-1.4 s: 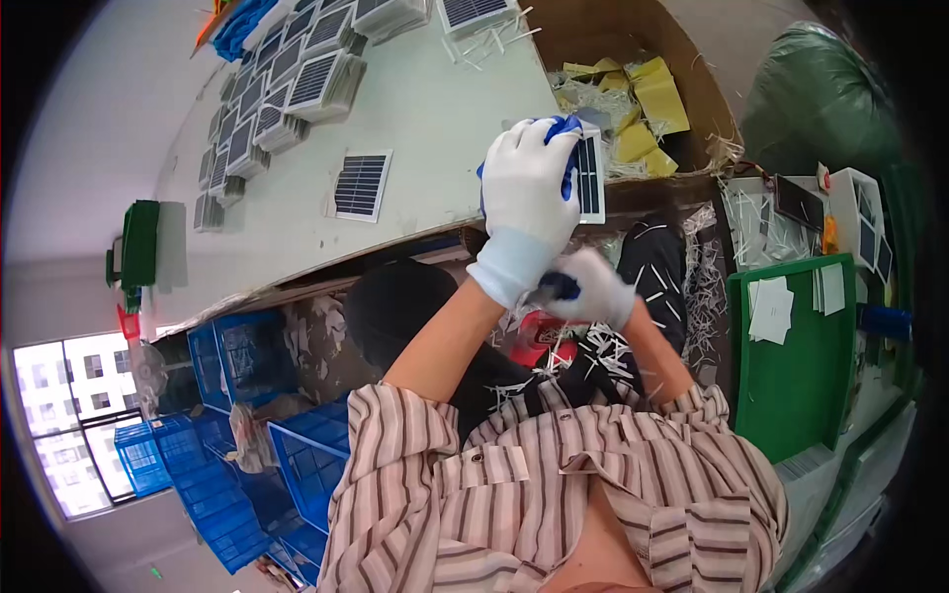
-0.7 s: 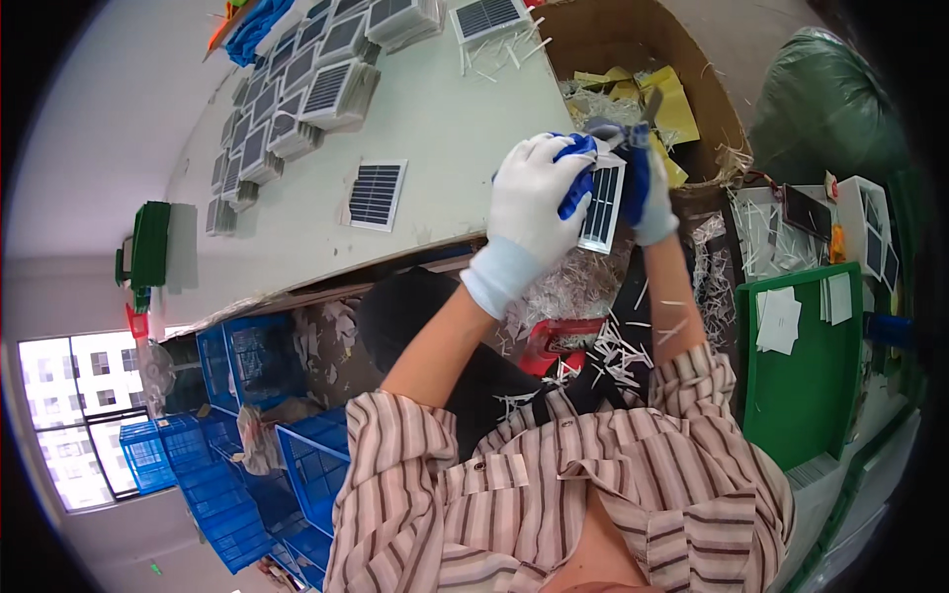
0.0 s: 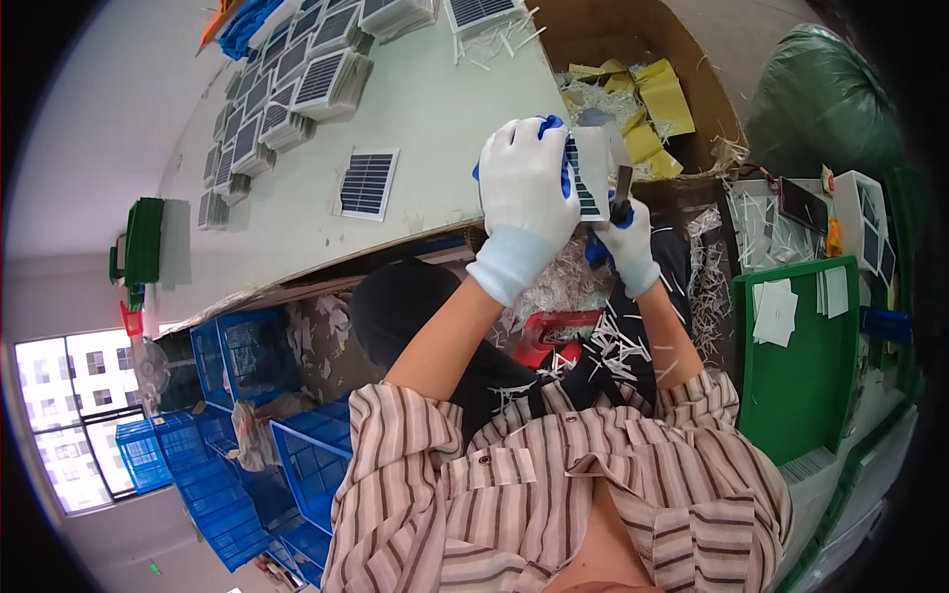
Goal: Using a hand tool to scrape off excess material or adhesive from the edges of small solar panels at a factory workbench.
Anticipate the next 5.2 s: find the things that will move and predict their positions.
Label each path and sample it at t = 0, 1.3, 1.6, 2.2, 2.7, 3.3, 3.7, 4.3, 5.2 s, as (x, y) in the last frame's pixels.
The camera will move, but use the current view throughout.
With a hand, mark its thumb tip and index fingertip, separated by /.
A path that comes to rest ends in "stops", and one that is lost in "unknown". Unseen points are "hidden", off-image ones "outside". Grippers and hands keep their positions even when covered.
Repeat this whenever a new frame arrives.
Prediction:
black-handled knife: (623, 190) (663, 153) (631, 151) (608, 184) (633, 206) hidden hidden (589, 249) (691, 211)
small solar panel: (571, 175) (573, 180) (587, 196) (567, 186) (597, 193) (599, 189) (575, 191) (571, 183) hidden
small solar panel: (366, 182) (366, 182) (366, 182) (366, 182) (366, 182) (366, 182) (366, 182) (366, 182) (392, 171)
left hand: (561, 168)/(566, 134) (567, 171)/(574, 130) (581, 192)/(584, 144) (552, 177)/(559, 145) (578, 179)/(592, 147) (590, 182)/(596, 144) (555, 175)/(548, 127) (556, 177)/(565, 135) (428, 164)/(381, 134)
right hand: (586, 219)/(592, 213) (668, 166)/(667, 141) (614, 174)/(615, 143) (582, 214)/(579, 204) (588, 238)/(593, 228) (596, 181)/(596, 172) (577, 180)/(574, 173) (569, 265)/(577, 241) (706, 224)/(710, 208)

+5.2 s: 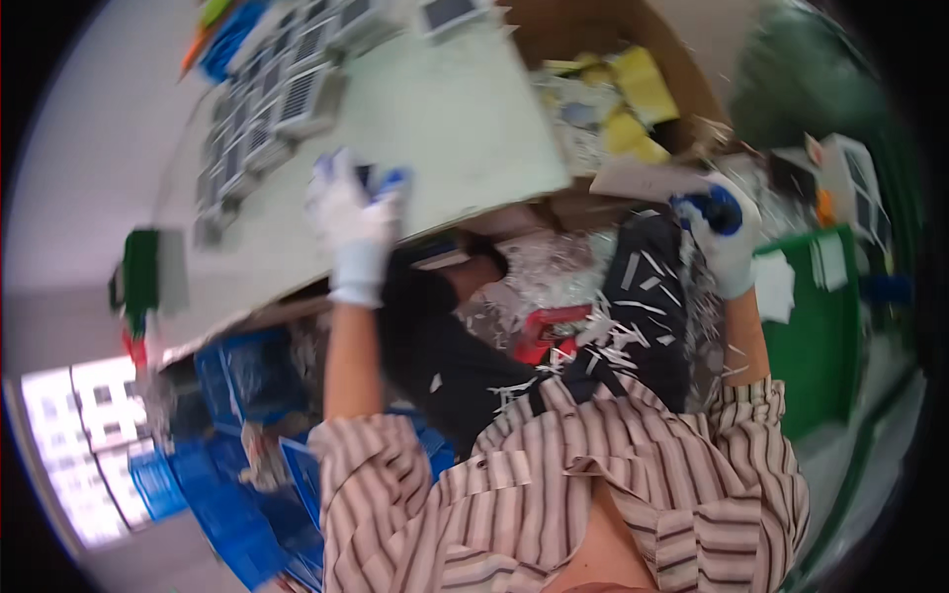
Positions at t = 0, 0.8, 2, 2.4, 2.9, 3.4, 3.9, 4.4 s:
black-handled knife: (667, 190) (717, 217) (630, 134) (600, 207) (593, 208) (591, 202) (589, 196) (594, 214)
small solar panel: (365, 187) (540, 177) (542, 181) (525, 180) (545, 174) (547, 172) (528, 170) (536, 171)
left hand: (400, 176)/(351, 151) (519, 179)/(515, 133) (539, 168)/(521, 123) (521, 178)/(518, 130) (540, 161)/(541, 131) (543, 171)/(539, 130) (516, 178)/(499, 137) (522, 167)/(519, 133)
right hand: (685, 201)/(686, 184) (715, 244)/(721, 237) (598, 136)/(579, 120) (630, 158)/(612, 162) (555, 248)/(555, 239) (553, 168)/(549, 140) (557, 216)/(553, 205) (555, 229)/(557, 222)

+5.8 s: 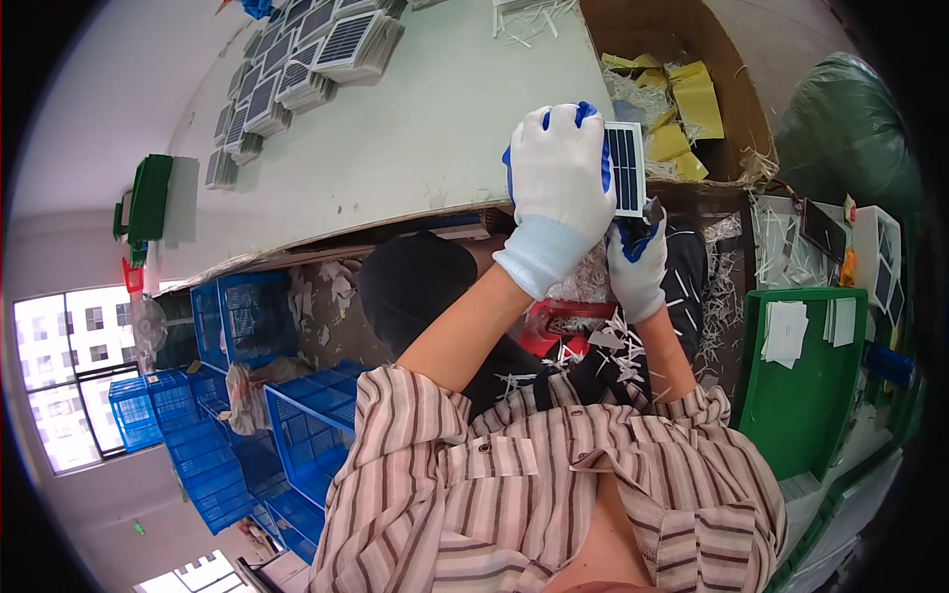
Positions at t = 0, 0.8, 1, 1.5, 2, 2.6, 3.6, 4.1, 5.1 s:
black-handled knife: (647, 219) (565, 298) (669, 216) (642, 191) (639, 230) (679, 145) (771, 323) (783, 355) (740, 269)
small solar panel: (607, 169) (606, 172) (609, 168) (600, 180) (603, 177) (612, 184) (702, 303) hidden hidden
left hand: (601, 161)/(595, 125) (595, 161)/(597, 124) (601, 164)/(600, 124) (591, 174)/(602, 137) (598, 173)/(598, 135) (602, 177)/(616, 136) (684, 300)/(693, 278) (742, 338)/(744, 364) (737, 315)/(734, 309)
right hand: (611, 226)/(633, 198) (583, 287)/(588, 277) (620, 230)/(624, 228) (604, 216)/(603, 207) (587, 259)/(595, 237) (633, 151)/(630, 141) (738, 320)/(747, 296) (780, 378)/(791, 369) (803, 311)/(817, 319)

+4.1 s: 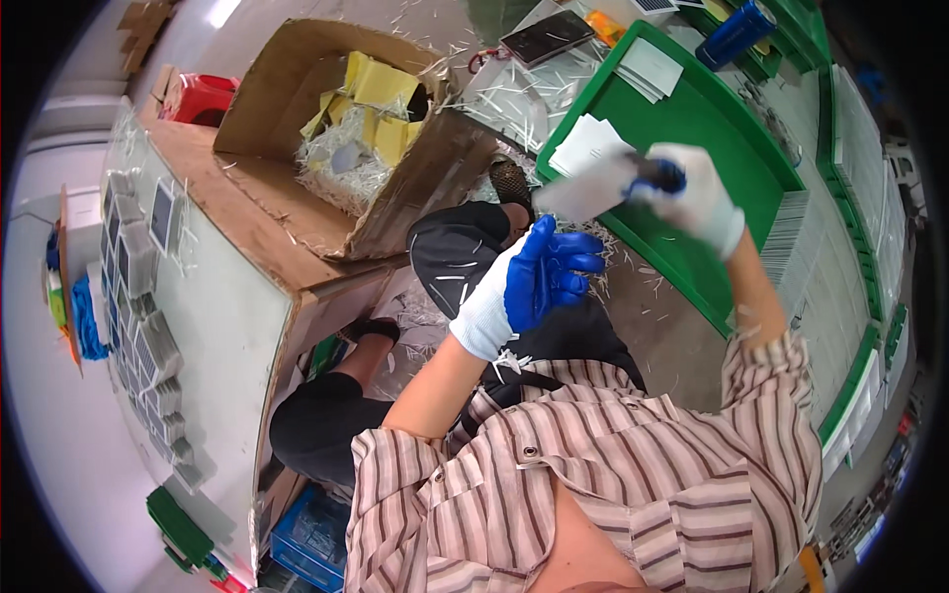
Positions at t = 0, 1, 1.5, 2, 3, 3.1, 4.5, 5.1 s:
black-handled knife: (615, 181) (505, 169) (527, 153) (516, 156) (503, 177) (499, 185) (493, 204) (482, 215)
pile of white-backed panels: (590, 148) (590, 148) (591, 165) (593, 166) (692, 155) (737, 152) (782, 182) (787, 190)
left hand: (552, 225)/(587, 237) (546, 203)/(543, 198) (559, 194)/(560, 189) (563, 190)/(561, 189) (539, 211)/(541, 207) (537, 222)/(538, 217) (533, 241)/(532, 237) (521, 246)/(523, 244)
right hand: (638, 199)/(638, 180) (605, 115)/(632, 99) (577, 136)/(608, 142) (577, 159)/(591, 156) (680, 168)/(678, 130) (725, 166)/(736, 126) (763, 204)/(795, 159) (754, 190)/(756, 170)

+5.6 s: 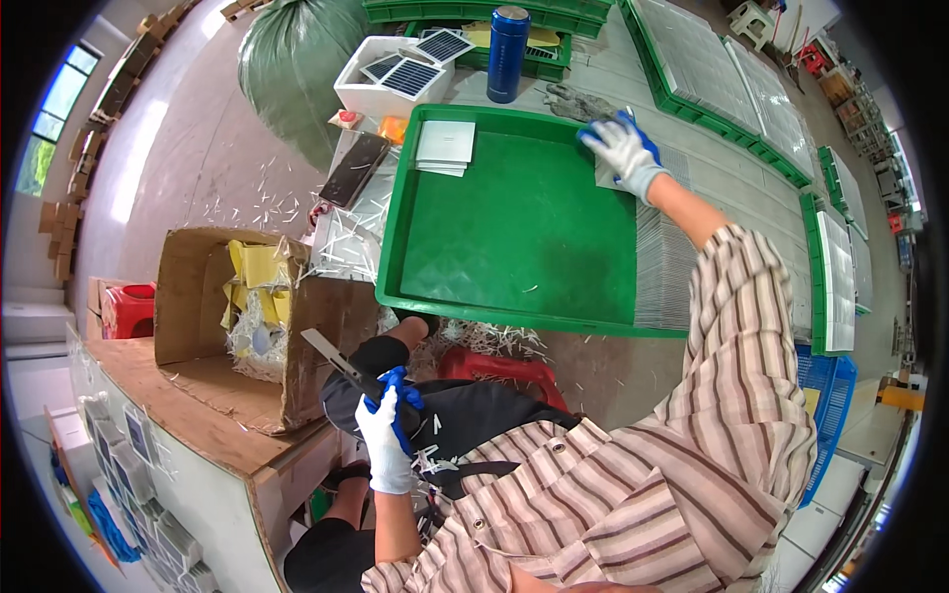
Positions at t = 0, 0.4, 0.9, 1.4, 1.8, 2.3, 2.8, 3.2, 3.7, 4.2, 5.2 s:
black-handled knife: (353, 374) (356, 369) (357, 378) (362, 379) (369, 390) (316, 377) (159, 487) (165, 497) (226, 555) (224, 527) (269, 447)
pile of white-backed panels: (618, 162) (612, 162) (630, 167) hidden hidden hidden hidden hidden hidden hidden (610, 186)
stack of solar panels: (175, 541) (175, 541) (175, 541) (175, 541) (175, 541) (175, 541) (175, 541) (178, 541) (227, 582) (238, 560) (222, 556)
small solar panel: hidden hidden hidden hidden hidden (170, 554) (170, 554) (172, 555) outside (232, 572) (220, 548)
left hand: (398, 381)/(401, 372) (400, 378)/(405, 370) (400, 388)/(404, 379) (414, 393)/(414, 378) (416, 430)/(409, 413) (224, 563)/(214, 556) (203, 558)/(205, 549) (187, 549)/(191, 540) (226, 577)/(221, 565) (236, 546)/(203, 557) (254, 557)/(204, 534)
right hand: (615, 176)/(589, 139) (621, 178)/(632, 128) (603, 173)/(599, 157) (596, 165)/(572, 139) (368, 390)/(363, 396) (294, 388)/(286, 380) (162, 501)/(160, 495) (173, 507)/(172, 503) (240, 568)/(238, 559) (240, 550)/(232, 534) (280, 459)/(276, 447)

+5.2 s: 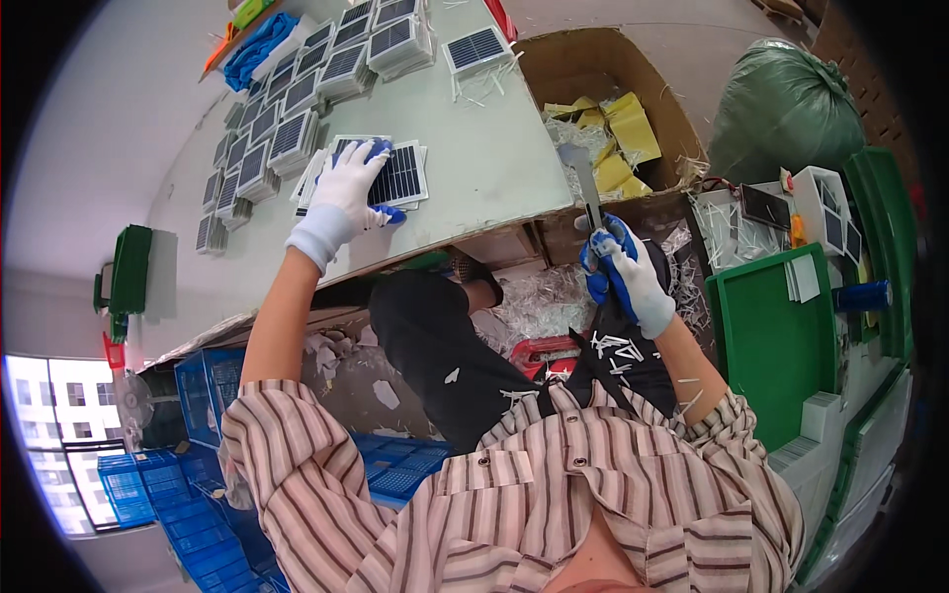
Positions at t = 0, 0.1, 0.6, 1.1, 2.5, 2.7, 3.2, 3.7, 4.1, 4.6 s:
black-handled knife: (596, 219) (600, 222) (620, 211) (602, 199) hidden hidden (600, 199) (603, 233) (591, 147) (548, 299)
small solar panel: (393, 175) (391, 172) (524, 183) (562, 183) (569, 179) (565, 185) (568, 193) (567, 195) (582, 194) (551, 199)
left hand: (383, 217)/(383, 151) (378, 207)/(386, 149) (518, 215)/(525, 186) (553, 187)/(547, 151) (564, 183)/(560, 150) (556, 188)/(557, 154) (555, 191)/(548, 161) (544, 183)/(551, 155) (565, 188)/(568, 158) (541, 193)/(555, 165)
right hand: (602, 237)/(584, 223) (606, 238)/(587, 226) (615, 227)/(605, 218) (580, 220)/(583, 219) (580, 182)/(577, 171) (567, 183)/(566, 175) (571, 224)/(566, 217) (568, 254)/(586, 232) (567, 164)/(563, 166) (548, 309)/(547, 299)

